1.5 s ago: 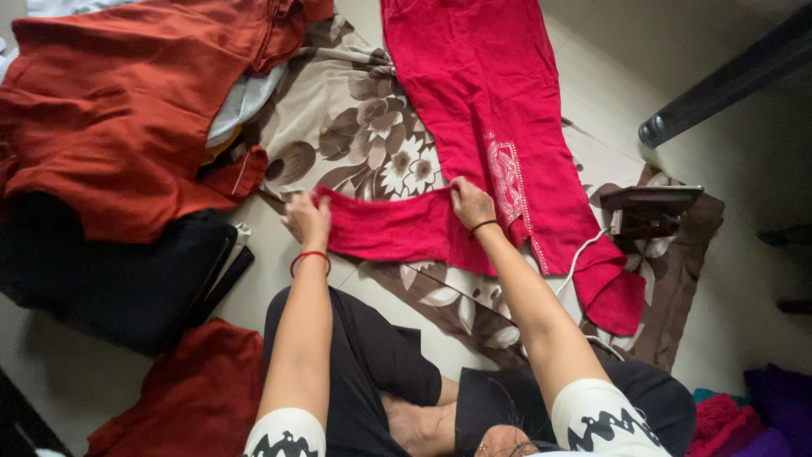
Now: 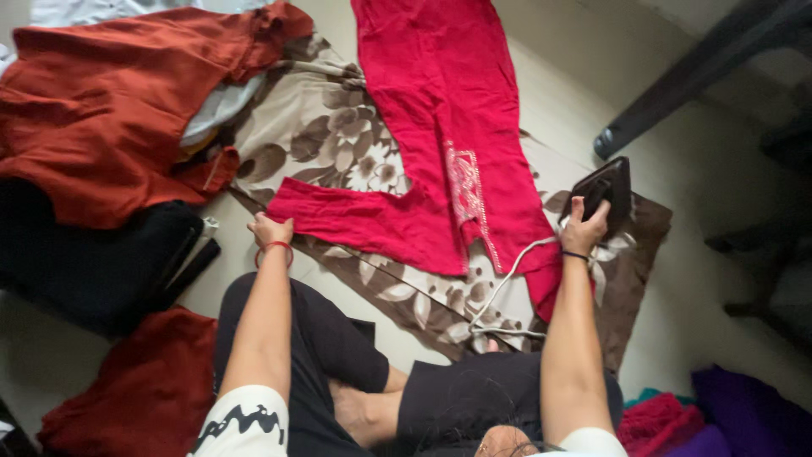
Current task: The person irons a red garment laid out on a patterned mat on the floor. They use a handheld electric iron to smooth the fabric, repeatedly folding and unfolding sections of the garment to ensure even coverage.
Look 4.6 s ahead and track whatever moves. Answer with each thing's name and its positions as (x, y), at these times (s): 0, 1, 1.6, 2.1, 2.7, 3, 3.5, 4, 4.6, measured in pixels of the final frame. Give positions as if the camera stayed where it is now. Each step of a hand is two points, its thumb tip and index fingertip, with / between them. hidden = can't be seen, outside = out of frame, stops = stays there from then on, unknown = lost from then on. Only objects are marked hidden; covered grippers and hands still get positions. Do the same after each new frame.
red embroidered tunic: (450, 137) (451, 142) (445, 145) (444, 144) (440, 143) (440, 138) (438, 135) (436, 133) (432, 133)
black electric iron: (599, 201) (410, 224) (407, 246) (382, 222) (365, 230) (352, 220) (345, 218) (327, 210) (310, 214)
left hand: (293, 215)/(262, 211) (288, 214)/(282, 200) (283, 218)/(298, 200) (284, 216)/(289, 186) (279, 216)/(286, 184) (279, 216)/(286, 184) (279, 215)/(286, 185) (279, 213)/(279, 184) (276, 219)/(262, 226)
right hand: (579, 192)/(592, 194) (404, 198)/(411, 213) (399, 216)/(408, 231) (371, 191)/(383, 207) (354, 202)/(365, 217) (336, 192)/(348, 206) (326, 191)/(340, 204) (307, 185)/(321, 197) (284, 192)/(306, 203)

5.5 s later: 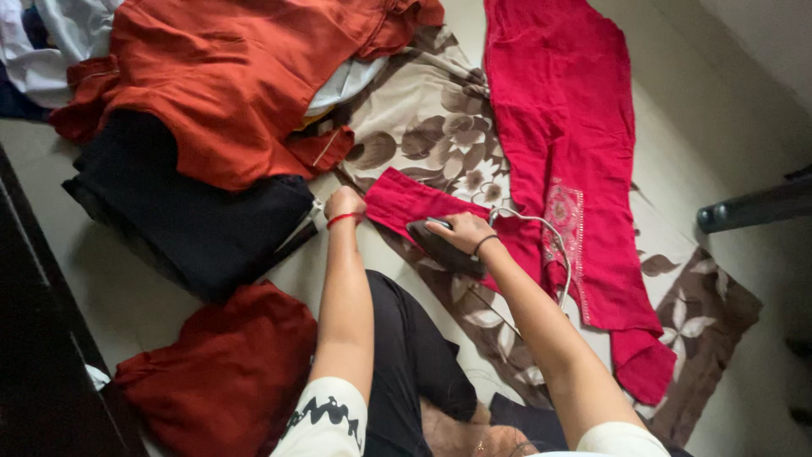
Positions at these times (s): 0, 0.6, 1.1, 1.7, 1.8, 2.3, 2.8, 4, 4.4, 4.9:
red embroidered tunic: (565, 171) (568, 171) (568, 171) (568, 171) (568, 171) (568, 171) (568, 171) (568, 171) (568, 171) (583, 173)
black electric iron: (447, 246) (397, 222) (429, 235) (390, 209) (404, 212) (398, 201) (424, 221) (392, 209) (436, 232) (427, 202)
left hand: (357, 201)/(352, 199) (351, 184)/(334, 179) (352, 157)/(342, 152) (348, 155)/(339, 149) (348, 155)/(338, 149) (356, 159)/(346, 151) (373, 188)/(368, 180) (351, 176)/(347, 158) (360, 185)/(359, 173) (377, 202)/(374, 188)
right hand: (428, 228)/(440, 229) (369, 201)/(388, 207) (408, 212)/(428, 220) (370, 175)/(391, 190) (383, 178)/(400, 194) (381, 158)/(393, 167) (412, 180)/(429, 199) (365, 178)/(386, 194) (420, 195)/(430, 210) (407, 165)/(419, 177)

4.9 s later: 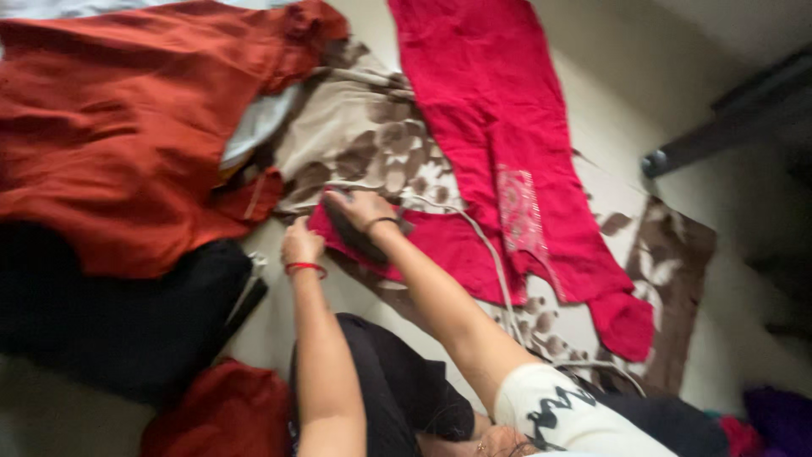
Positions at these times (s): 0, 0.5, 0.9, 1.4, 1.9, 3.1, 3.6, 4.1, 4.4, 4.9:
red embroidered tunic: (505, 155) (507, 163) (510, 160) (497, 155) (496, 154) (518, 163) (525, 170) (518, 179) (515, 168) (504, 171)
black electric iron: (362, 223) (421, 272) (464, 285) (472, 258) (500, 246) (657, 238) (649, 240) stops
left hand: (314, 232)/(306, 218) (324, 228)/(301, 218) (327, 225)/(307, 216) (352, 210)/(351, 191) (330, 216)/(325, 192) (447, 295)/(442, 286) (458, 330)/(460, 324) (456, 343)/(453, 330) (441, 301)/(447, 287) (430, 295)/(442, 283)
right hand: (329, 193)/(348, 198) (393, 238)/(410, 248) (465, 248)/(464, 269) (483, 221)/(481, 233) (513, 240)/(513, 231) (622, 240)/(643, 237) (591, 314)/(633, 300) (644, 323)/(654, 315) (547, 286)/(542, 281) (561, 282)/(555, 280)

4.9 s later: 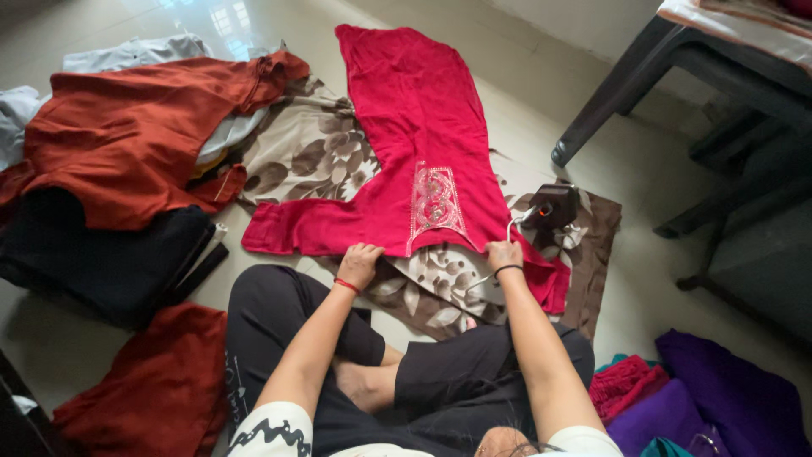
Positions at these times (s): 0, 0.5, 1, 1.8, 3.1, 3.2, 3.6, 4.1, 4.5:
black electric iron: (553, 212) (553, 212) (553, 212) (557, 201) (379, 235) (379, 232) (380, 189) (379, 189) (388, 237)
left hand: (372, 258)/(382, 249) (383, 260)/(386, 253) (347, 247)/(342, 249) (392, 275)/(384, 234) (336, 215)/(333, 219) (340, 203)/(337, 206) (365, 235)/(358, 241) (347, 213)/(343, 219) (345, 196)/(341, 204)
right hand: (488, 250)/(485, 250) (488, 254)/(489, 256) (423, 303)/(420, 291) (533, 205)/(564, 206) (378, 203)/(377, 214) (377, 199)/(378, 212) (379, 154)/(381, 168) (377, 151)/(379, 166) (396, 200)/(394, 214)

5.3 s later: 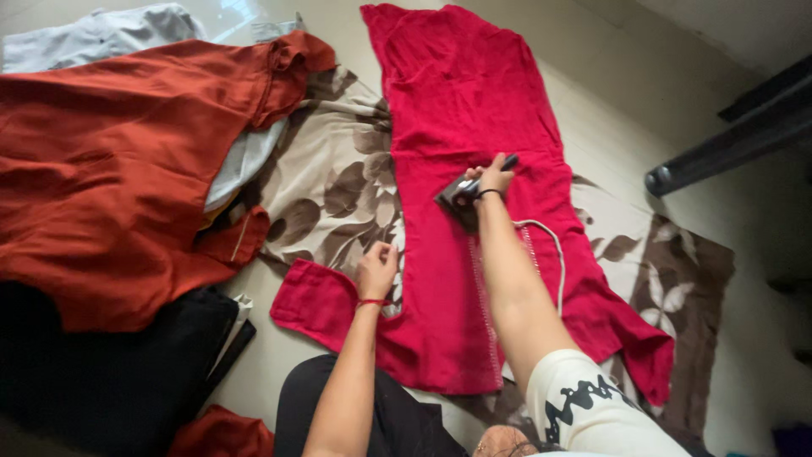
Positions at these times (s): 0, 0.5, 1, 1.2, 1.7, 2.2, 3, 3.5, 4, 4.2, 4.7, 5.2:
black electric iron: (469, 194) (454, 220) (524, 206) (518, 210) (486, 287) (529, 245) (567, 291) (553, 210) (575, 252) (590, 273) (668, 252) (665, 236)
left hand: (394, 247)/(390, 250) (379, 237)/(374, 240) (404, 266)/(395, 263) (404, 268)/(400, 269) (404, 263)/(398, 262) (440, 312)/(430, 257) (442, 313)/(435, 254) (440, 314)/(434, 255) (436, 310)/(432, 256) (435, 295)/(430, 258) (413, 259)/(398, 247) (406, 256)/(405, 253)
right hand: (506, 152)/(484, 167) (486, 189)/(474, 199) (571, 173)/(555, 183) (559, 171)/(539, 184) (484, 245)/(483, 259) (535, 205)/(531, 219) (563, 252)/(563, 271) (545, 173)/(546, 189) (562, 210)/(564, 230) (575, 231)/(577, 247) (651, 232)/(657, 229) (630, 249)/(643, 247)

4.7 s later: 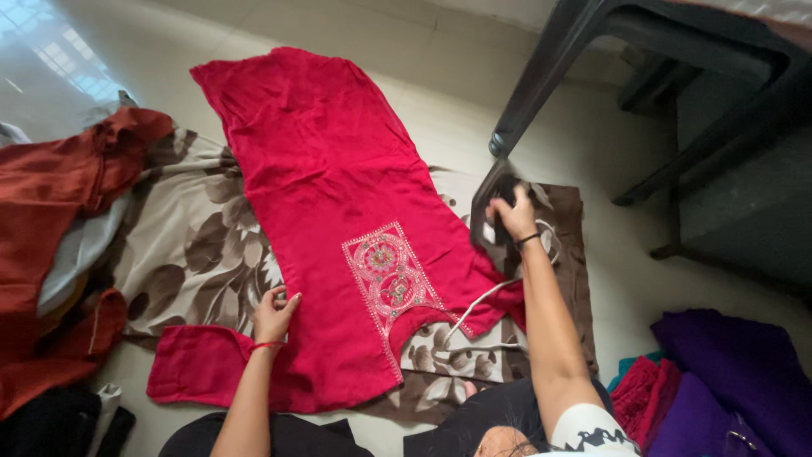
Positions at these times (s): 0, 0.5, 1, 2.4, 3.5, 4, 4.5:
red embroidered tunic: (351, 218) (350, 221) (353, 219) (345, 252) (340, 305) (340, 305) (347, 320)
left hand: (298, 297)/(284, 290) (291, 295)/(291, 293) (289, 286)/(290, 284) (269, 285)/(250, 274) (233, 255)/(237, 242) (221, 154)/(189, 144) (293, 243)/(299, 241)
right hand: (492, 199)/(498, 194) (485, 219)/(496, 214) (459, 244)/(474, 231) (410, 239)/(424, 222) (371, 242)/(367, 237) (382, 154)/(392, 138) (323, 239)/(321, 223)

